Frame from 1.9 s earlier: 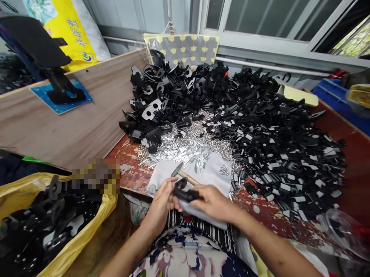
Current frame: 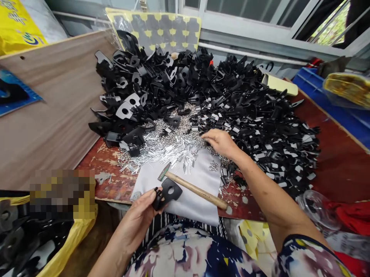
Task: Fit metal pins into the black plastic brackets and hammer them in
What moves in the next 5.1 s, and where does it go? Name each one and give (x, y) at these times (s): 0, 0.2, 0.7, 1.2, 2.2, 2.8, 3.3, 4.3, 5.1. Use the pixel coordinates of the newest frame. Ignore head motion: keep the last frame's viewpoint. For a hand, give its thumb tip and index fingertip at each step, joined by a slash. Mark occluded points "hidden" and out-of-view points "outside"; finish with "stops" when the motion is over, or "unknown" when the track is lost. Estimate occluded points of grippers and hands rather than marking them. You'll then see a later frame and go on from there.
small wooden-handled hammer: (191, 187) (191, 187) (191, 187) (191, 187) (191, 187) (191, 187) (191, 187) (191, 187) (179, 188)
black plastic bracket: (167, 193) (169, 194) (180, 198) (186, 185) (184, 188) (186, 192) (187, 192) (175, 192) (145, 225)
small black plastic clip: (203, 137) (195, 168) (192, 167) (185, 187) (182, 192) (181, 197) (181, 197) hidden hidden
left hand: (157, 191)/(164, 189) (159, 192)/(165, 189) (177, 201)/(175, 205) (187, 192)/(188, 193) (184, 194)/(183, 195) (184, 195)/(177, 204) (182, 196)/(178, 201) (171, 191)/(174, 194) (145, 219)/(149, 214)
right hand: (205, 139)/(199, 140) (199, 168)/(192, 170) (198, 170)/(193, 170) (192, 184)/(182, 184) (208, 157)/(206, 160) (213, 193)/(207, 192) (235, 182)/(230, 182) (183, 208)/(169, 207) (181, 205)/(181, 198)

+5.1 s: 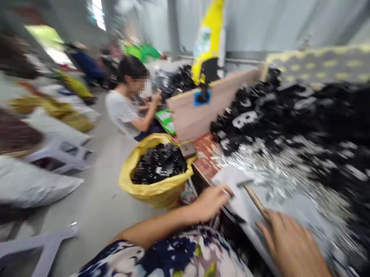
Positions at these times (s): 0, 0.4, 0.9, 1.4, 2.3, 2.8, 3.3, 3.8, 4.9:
small wooden-handled hammer: (263, 210) (267, 223) (289, 230) (266, 229) (276, 225) stops
black plastic bracket: (276, 149) (276, 149) (276, 149) (276, 149) (276, 149) (276, 149) (249, 187) (251, 195) (267, 209)
left hand: (237, 204)/(235, 203) (234, 201)/(235, 207) (231, 196)/(236, 203) (229, 194)/(233, 202) (249, 197)/(245, 202) (246, 183)/(246, 182) (245, 183)/(244, 193) (249, 197)/(237, 206) (265, 213)/(258, 216)
right hand: (260, 227)/(260, 221) (271, 236)/(280, 237) (299, 257)/(293, 227) (277, 248)/(269, 221) (302, 154)/(297, 150) (283, 159)/(273, 154) (307, 153)/(299, 153) (327, 170)/(316, 164) (322, 240)/(315, 228)

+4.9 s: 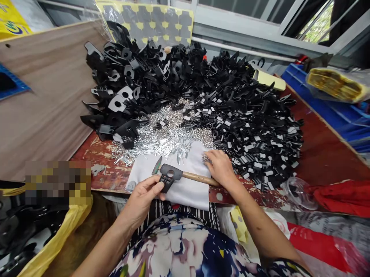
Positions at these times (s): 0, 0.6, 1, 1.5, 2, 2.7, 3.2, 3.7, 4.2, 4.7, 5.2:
small wooden-handled hammer: (188, 175) (188, 175) (188, 175) (188, 175) (188, 175) (188, 175) (188, 175) (188, 175) (188, 175) (184, 174) (178, 182)
black plastic bracket: (169, 176) (165, 180) (161, 177) (161, 180) (160, 174) (169, 178) (157, 175) (159, 174) (155, 178) (148, 192) (147, 193)
left hand: (167, 183)/(166, 188) (162, 185)/(162, 190) (161, 185)/(160, 185) (161, 186)/(160, 188) (166, 187)/(165, 186) (169, 185)/(164, 190) (150, 170)/(157, 176) (156, 172)/(159, 176) (149, 185)/(150, 182) (142, 190)/(151, 187) (141, 188)/(151, 193)
right hand: (205, 162)/(201, 158) (204, 148)/(203, 143) (192, 168)/(189, 169) (207, 145)/(203, 146) (185, 171)/(186, 171) (194, 152)/(191, 156) (174, 172)/(170, 175) (162, 179)/(157, 182) (159, 181)/(158, 185) (190, 179)/(191, 176) (189, 189)/(176, 178)

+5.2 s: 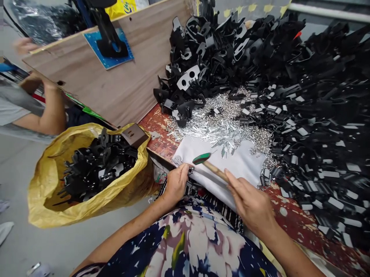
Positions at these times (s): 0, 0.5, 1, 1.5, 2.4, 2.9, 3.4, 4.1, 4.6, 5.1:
black plastic bracket: (190, 172) (187, 171) (307, 127) hidden hidden hidden hidden hidden hidden hidden
black plastic bracket: hidden hidden hidden hidden (235, 175) (229, 177) (222, 169) (224, 182) (204, 176) (178, 159)
left hand: (186, 166)/(191, 174) (184, 164)/(189, 166) (182, 129)/(177, 124) unknown
right hand: (234, 188)/(226, 172) (223, 181)/(217, 169) (299, 147)/(289, 141) (247, 124)/(237, 123) (243, 174)/(231, 165) (231, 180)/(222, 167) (262, 158)/(258, 159) (230, 205)/(230, 191) (208, 187)/(211, 180) (190, 140)/(186, 140)

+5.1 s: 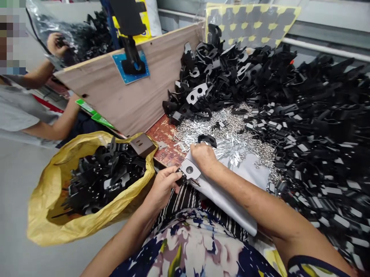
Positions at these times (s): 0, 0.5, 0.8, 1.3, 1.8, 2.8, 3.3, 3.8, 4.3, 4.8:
small wooden-handled hammer: (232, 186) (232, 186) (232, 186) (232, 186) (232, 186) (229, 196) (232, 184) (237, 190) stops
black plastic bracket: (188, 172) (196, 173) (206, 179) (209, 175) (211, 178) (197, 192) (199, 193) hidden hidden hidden
black plastic bracket: (207, 140) (207, 140) (207, 140) (207, 140) (207, 140) (207, 140) (207, 140) (204, 141) (214, 181) (226, 185)
left hand: (183, 174)/(178, 180) (188, 168)/(190, 175) (205, 171)/(203, 176) (207, 172)/(205, 178) (211, 180)/(206, 181) (198, 180)/(200, 190) (191, 179)/(195, 176) (151, 173)/(149, 162) (217, 194)/(213, 194) unknown
right hand: (196, 152)/(193, 152) (213, 172)/(207, 172) (213, 178)/(206, 179) (211, 181)/(212, 189) (211, 182)/(214, 190) (245, 207)/(234, 191) (236, 191)/(231, 180) (215, 144)/(212, 134) (245, 189)/(237, 180) (297, 207)/(289, 197)

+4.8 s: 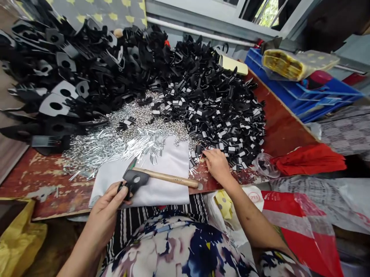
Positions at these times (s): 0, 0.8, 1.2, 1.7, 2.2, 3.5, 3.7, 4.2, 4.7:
black plastic bracket: (146, 182) (166, 178) (150, 172) (140, 174) (147, 179) (133, 184) (135, 186) (138, 180) (133, 182)
small black plastic clip: (202, 153) (178, 166) (180, 154) (180, 167) (152, 177) (136, 188) (138, 190) (142, 184) (136, 187)
right hand: (208, 158)/(203, 153) (170, 166)/(167, 166) (182, 156)/(176, 156) (182, 166)/(179, 166) (162, 170)/(151, 169) (166, 139)/(164, 141) (171, 139)/(169, 140) (161, 168)/(150, 159) (157, 184)/(143, 177)

